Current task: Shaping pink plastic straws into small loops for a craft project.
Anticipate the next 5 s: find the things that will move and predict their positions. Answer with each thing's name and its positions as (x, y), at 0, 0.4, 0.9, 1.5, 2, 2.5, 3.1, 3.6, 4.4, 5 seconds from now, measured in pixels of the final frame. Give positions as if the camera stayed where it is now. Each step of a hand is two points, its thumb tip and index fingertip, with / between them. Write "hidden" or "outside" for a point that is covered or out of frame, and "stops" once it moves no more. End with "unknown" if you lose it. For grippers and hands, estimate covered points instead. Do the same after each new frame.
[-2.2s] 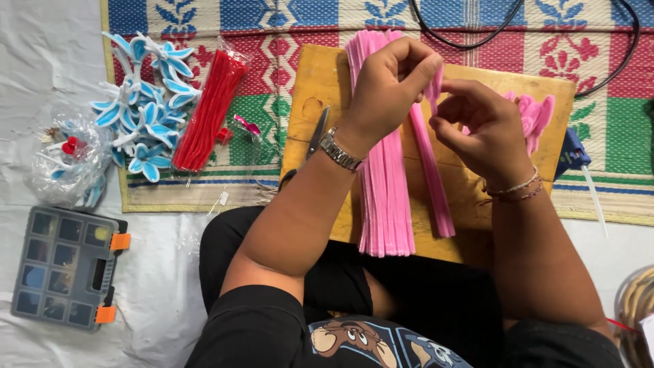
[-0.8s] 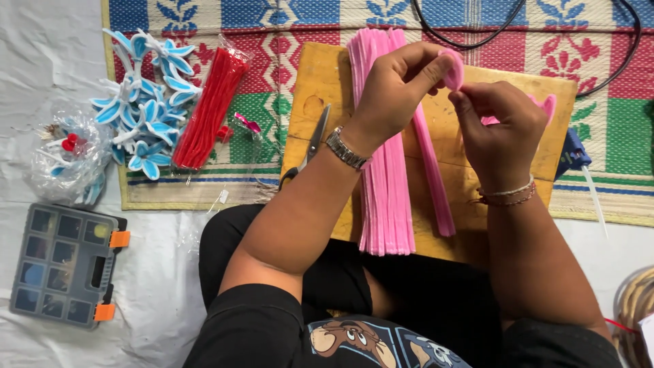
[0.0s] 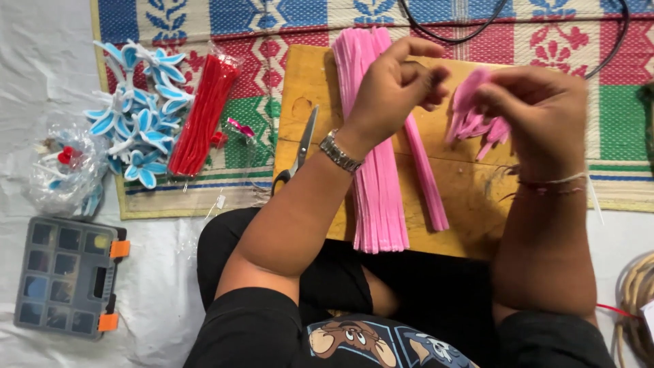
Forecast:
pink pipe-cleaner loop: (469, 89) (499, 100) (502, 111) (505, 124) (505, 124) (505, 124) hidden hidden hidden hidden
single pink pipe cleaner: hidden hidden hidden hidden hidden (424, 79) (464, 106) (475, 68) (487, 64) (486, 66)
thin bundle of pink pipe cleaners: (417, 143) (417, 143) (417, 143) (410, 143) (412, 134) (409, 140) (392, 122) stops
left hand: (441, 75)/(438, 52) (411, 46)/(422, 57) (406, 38)/(418, 49) (392, 37)/(406, 46) (374, 37)/(391, 47) (409, 51)/(412, 62) (424, 87)/(435, 85) (407, 58)/(415, 15) (435, 82)/(446, 55) (435, 74)/(448, 57)
right hand: (478, 92)/(482, 80) (510, 88)/(514, 88) (453, 113)/(458, 119) (413, 153)/(421, 150) (417, 149)/(424, 154) (417, 124)/(411, 125) (452, 84)/(459, 50) (484, 70)/(479, 69) (500, 63)/(498, 64) (501, 66)/(495, 63)

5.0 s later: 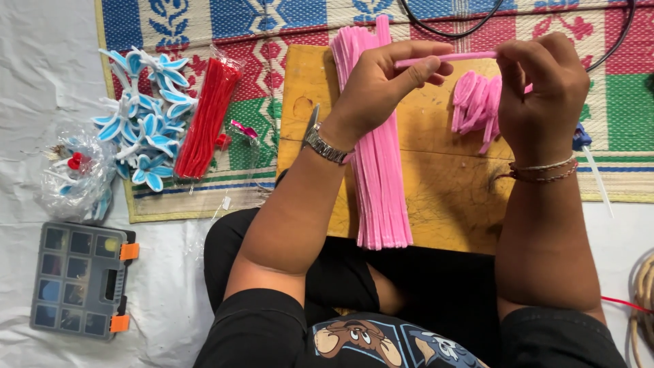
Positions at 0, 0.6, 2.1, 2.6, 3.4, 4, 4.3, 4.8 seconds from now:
single pink pipe cleaner: (488, 55) (489, 52) (473, 69) stops
left hand: (434, 67)/(448, 48) (435, 68)/(447, 46) (449, 87)/(465, 62) (453, 93)/(466, 68) (453, 90)/(468, 68) (455, 89)/(469, 63) (453, 88)/(467, 64) (456, 92)/(470, 70)
right hand: (505, 54)/(499, 52) (507, 54)/(502, 56) (478, 71)/(475, 71) (471, 69)/(478, 74) (474, 68)/(478, 73) stops

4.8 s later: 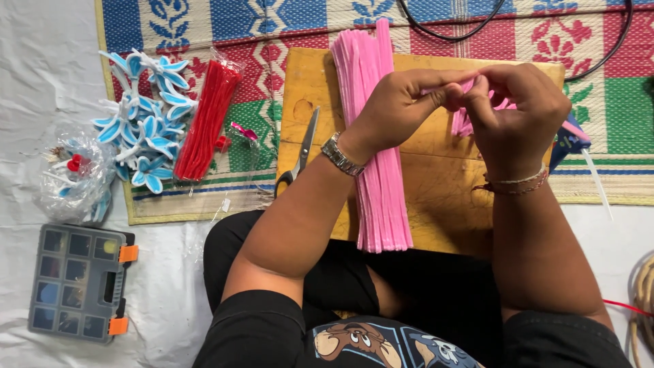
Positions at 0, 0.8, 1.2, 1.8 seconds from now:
single pink pipe cleaner: (475, 76) (472, 72) (457, 78) (453, 74)
left hand: (458, 97)/(472, 76) (467, 105)/(473, 67) (453, 88)/(455, 80) (441, 72)/(445, 71)
right hand: (480, 75)/(479, 75) (477, 74)/(477, 66) (465, 75)/(463, 73) (454, 84)/(455, 65)

